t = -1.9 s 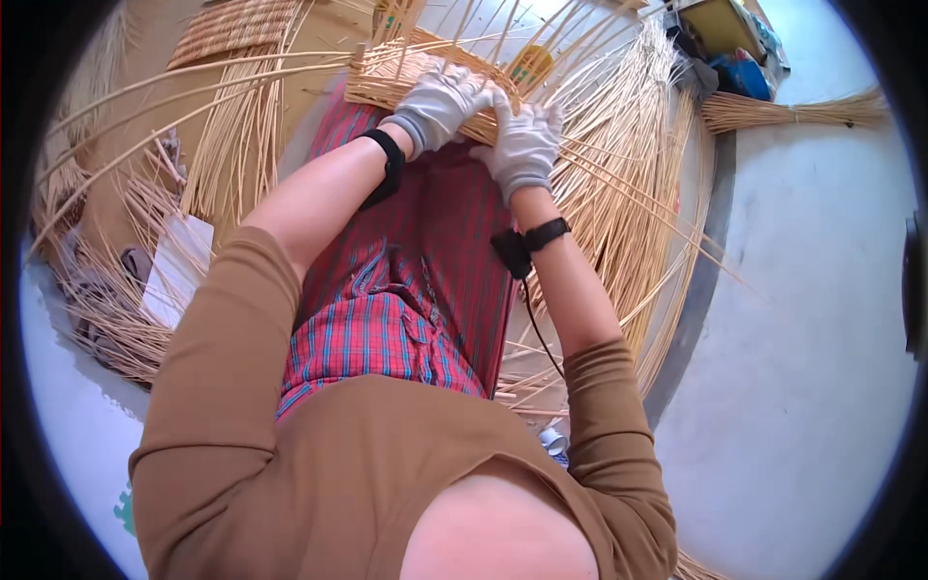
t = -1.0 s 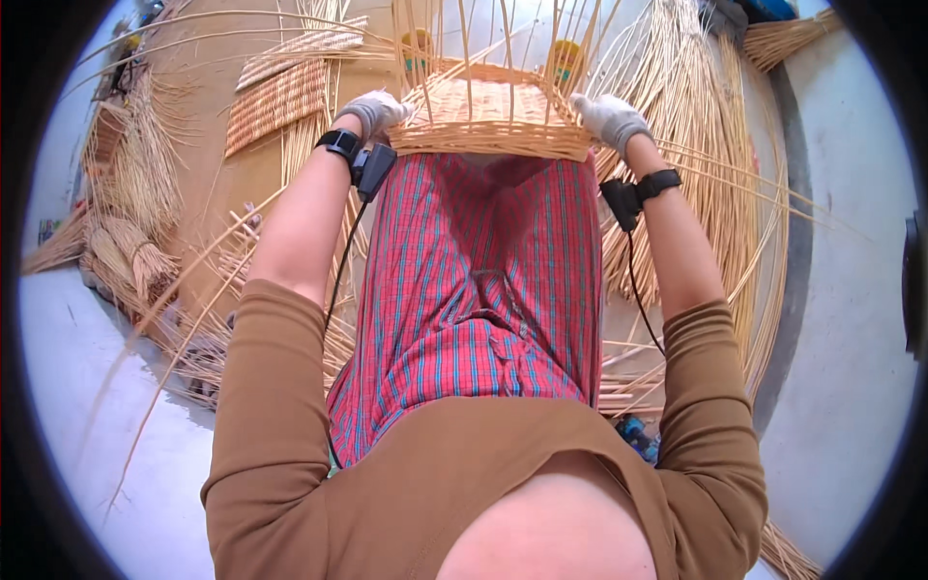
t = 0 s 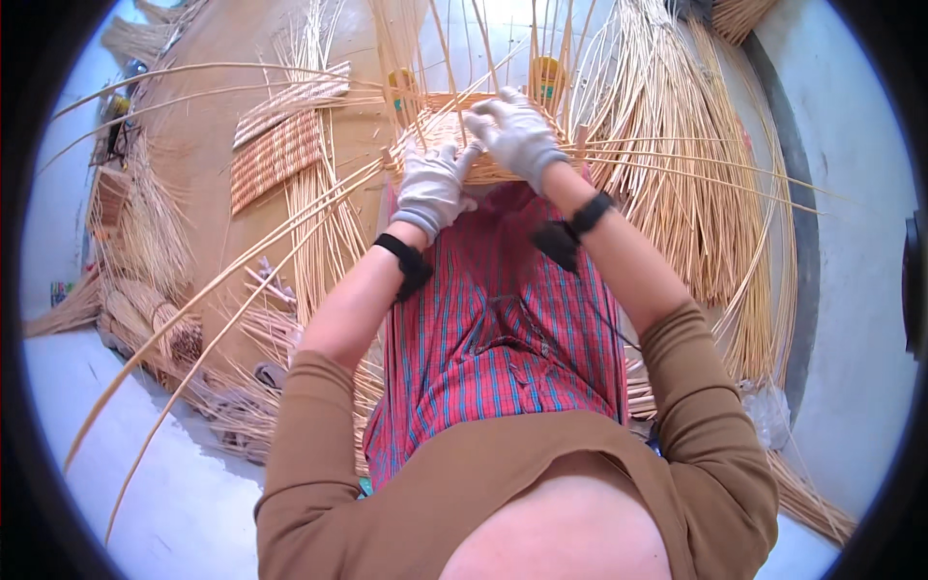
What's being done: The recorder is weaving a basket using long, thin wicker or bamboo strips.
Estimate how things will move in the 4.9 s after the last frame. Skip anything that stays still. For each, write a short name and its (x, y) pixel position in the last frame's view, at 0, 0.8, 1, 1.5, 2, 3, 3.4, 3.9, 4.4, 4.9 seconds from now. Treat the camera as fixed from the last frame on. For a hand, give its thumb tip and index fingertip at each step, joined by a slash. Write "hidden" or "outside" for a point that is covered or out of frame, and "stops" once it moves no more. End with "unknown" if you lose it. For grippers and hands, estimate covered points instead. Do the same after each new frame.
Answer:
partly woven wicker basket: (478, 138) (495, 148) (500, 144) (476, 141) (476, 141) (478, 142) (480, 143) (475, 143) (470, 145) (467, 144)
blue tape measure: hidden (607, 333) (585, 334) (635, 249) (563, 177) (594, 136) (593, 140) (492, 260) stops
left hand: (469, 179)/(468, 149) (439, 184)/(445, 154) (451, 183)/(455, 141) (560, 254)/(568, 251) (422, 159)/(423, 169) (371, 162)/(388, 143) (374, 156)/(382, 142) (578, 184)/(567, 119) (566, 167)/(558, 133) (534, 96)/(530, 75)
right hand: (465, 116)/(477, 99) (623, 272)/(623, 270) (577, 340)/(588, 327) (624, 259)/(629, 240) (553, 183)/(566, 178) (587, 135)/(592, 133) (584, 143)/(587, 138) (619, 149)/(628, 134) (552, 157)/(535, 157) (551, 151)/(576, 149)

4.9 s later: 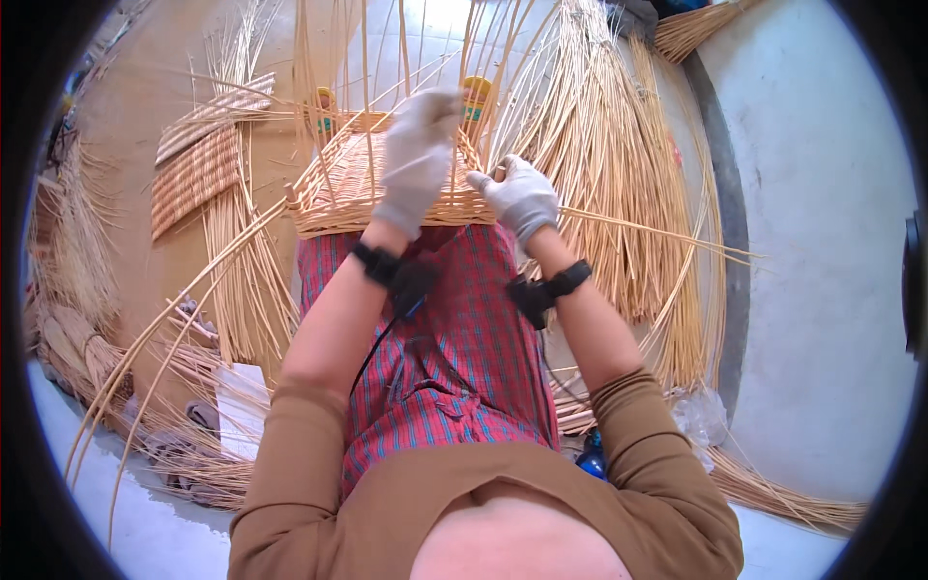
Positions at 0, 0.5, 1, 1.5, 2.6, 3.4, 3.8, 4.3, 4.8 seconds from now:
partly woven wicker basket: (384, 177) (375, 173) (403, 175) (403, 179) (391, 169) stops
left hand: (460, 127)/(458, 103) (316, 228)/(305, 208) (315, 244)/(298, 216) (314, 238)/(300, 215) (362, 191)/(356, 200) (362, 167)/(345, 171) (431, 170)/(425, 180) (398, 223)/(391, 194) (307, 187)/(312, 163)
right hand: (474, 183)/(501, 179) (401, 165)/(425, 122) (321, 118)/(341, 105) (279, 78)/(285, 79) (420, 155)/(428, 129) (490, 170)/(484, 168) (459, 87)/(459, 56) (385, 248)/(376, 229) (273, 250)/(250, 236)

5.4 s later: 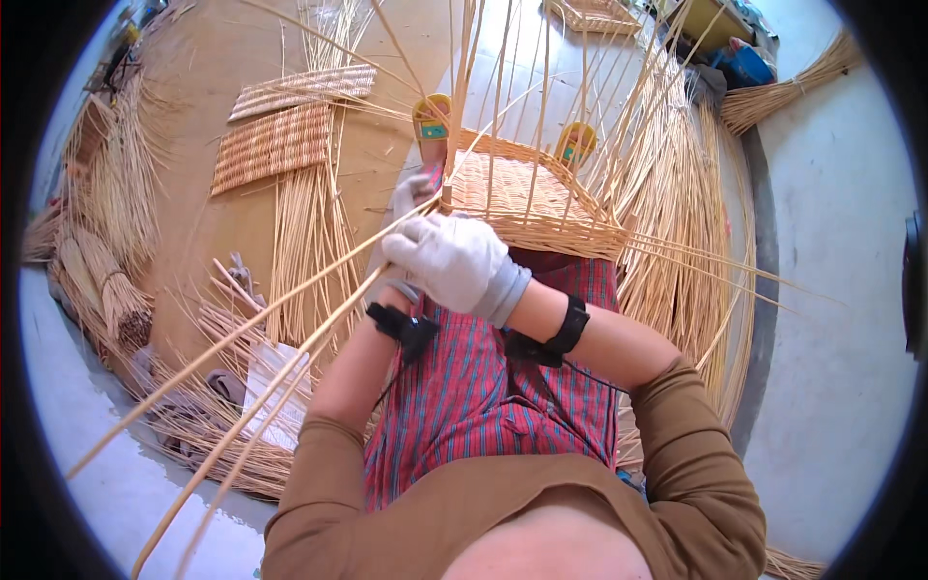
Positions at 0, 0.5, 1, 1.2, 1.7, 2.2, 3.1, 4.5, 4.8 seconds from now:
partly woven wicker basket: (529, 196) (529, 200) (519, 191) (521, 190) (510, 190) (520, 194) (511, 199) (518, 197) (513, 191)
left hand: (441, 209)/(437, 176) (458, 228)/(446, 204) (453, 239)/(465, 208) (443, 241)/(458, 215) (463, 216)/(456, 208) (463, 212)/(444, 177) (465, 206)/(457, 182) (525, 204)/(518, 199) (526, 205)/(515, 207)
right hand: (408, 274)/(399, 258) (452, 231)/(452, 227) (460, 283)/(455, 271) (515, 274)/(509, 262) (521, 168)/(521, 150) (555, 253)/(547, 222) (481, 187)/(503, 200) (612, 223)/(631, 211) (571, 130)/(581, 84)

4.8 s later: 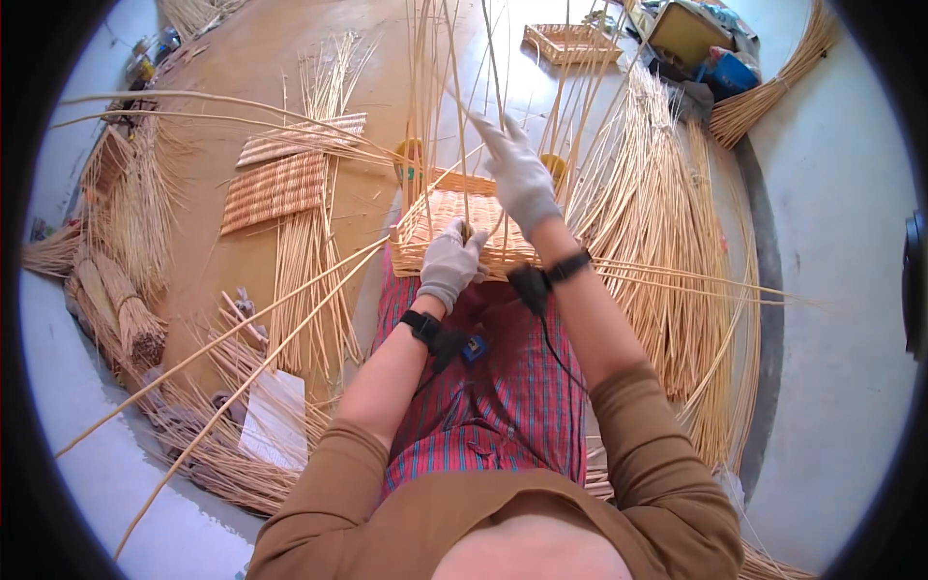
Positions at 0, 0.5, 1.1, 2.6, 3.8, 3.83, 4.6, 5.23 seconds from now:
left hand: (484, 237)/(475, 240) (508, 228)/(477, 231) (533, 277)/(554, 246) (402, 234)/(392, 234) (474, 218)/(471, 203) (485, 215)/(486, 198) (429, 270)/(423, 255) (379, 239)/(383, 233)
right hand: (515, 161)/(516, 115) (564, 249)/(561, 245) (583, 235)/(596, 219) (501, 223)/(486, 225) (593, 267)/(596, 258) (599, 269)/(604, 261) (459, 298)/(452, 279) (345, 250)/(343, 240)

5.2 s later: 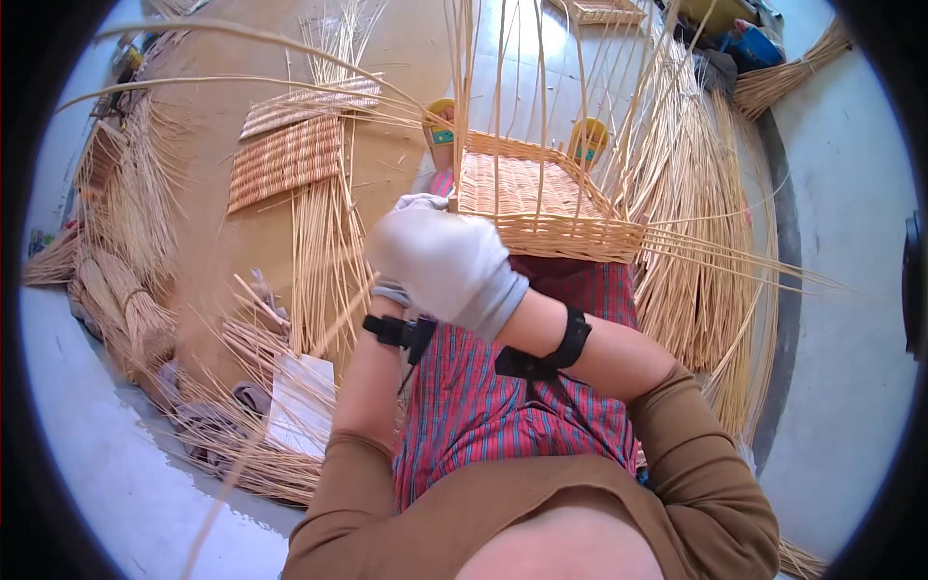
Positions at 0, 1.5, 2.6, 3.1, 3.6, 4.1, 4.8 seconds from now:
left hand: (423, 213)/(425, 206) (462, 209)/(462, 207) (460, 183)/(468, 212) (437, 199)/(441, 229) (462, 212)/(467, 192) (539, 204)/(532, 212) (587, 263)/(607, 217)
right hand: (399, 233)/(396, 222) (457, 89)/(447, 48) (636, 181)/(647, 189) (638, 181)/(648, 196) (578, 262)/(573, 245) (575, 108)/(569, 80) (708, 190)/(705, 182)

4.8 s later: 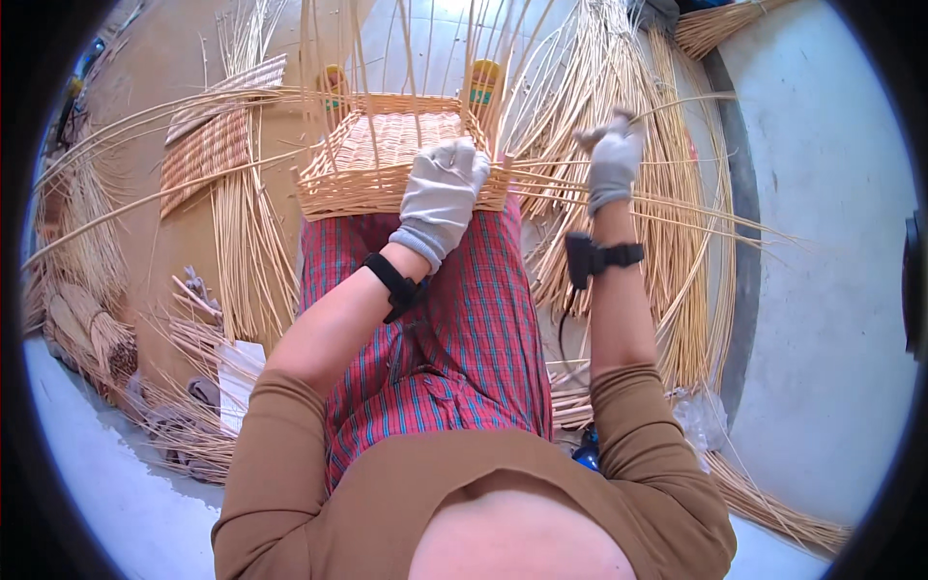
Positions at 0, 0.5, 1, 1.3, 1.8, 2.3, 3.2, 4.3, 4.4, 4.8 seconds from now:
left hand: (469, 210)/(483, 157) (506, 192)/(504, 152) (489, 78)/(485, 69) (419, 147)/(409, 146) (454, 138)/(462, 140) (479, 113)/(492, 85) (345, 181)/(318, 148) (358, 175)/(320, 139) (407, 192)/(391, 127) (420, 179)/(445, 148)
right hand: (614, 115)/(610, 107) (450, 174)/(468, 117) (484, 155)/(513, 129) (490, 171)/(518, 152) (486, 184)/(528, 133) (493, 165)/(520, 161) (319, 233)/(311, 236) (539, 156)/(532, 148) (548, 137)/(540, 132) (561, 108)/(569, 89)

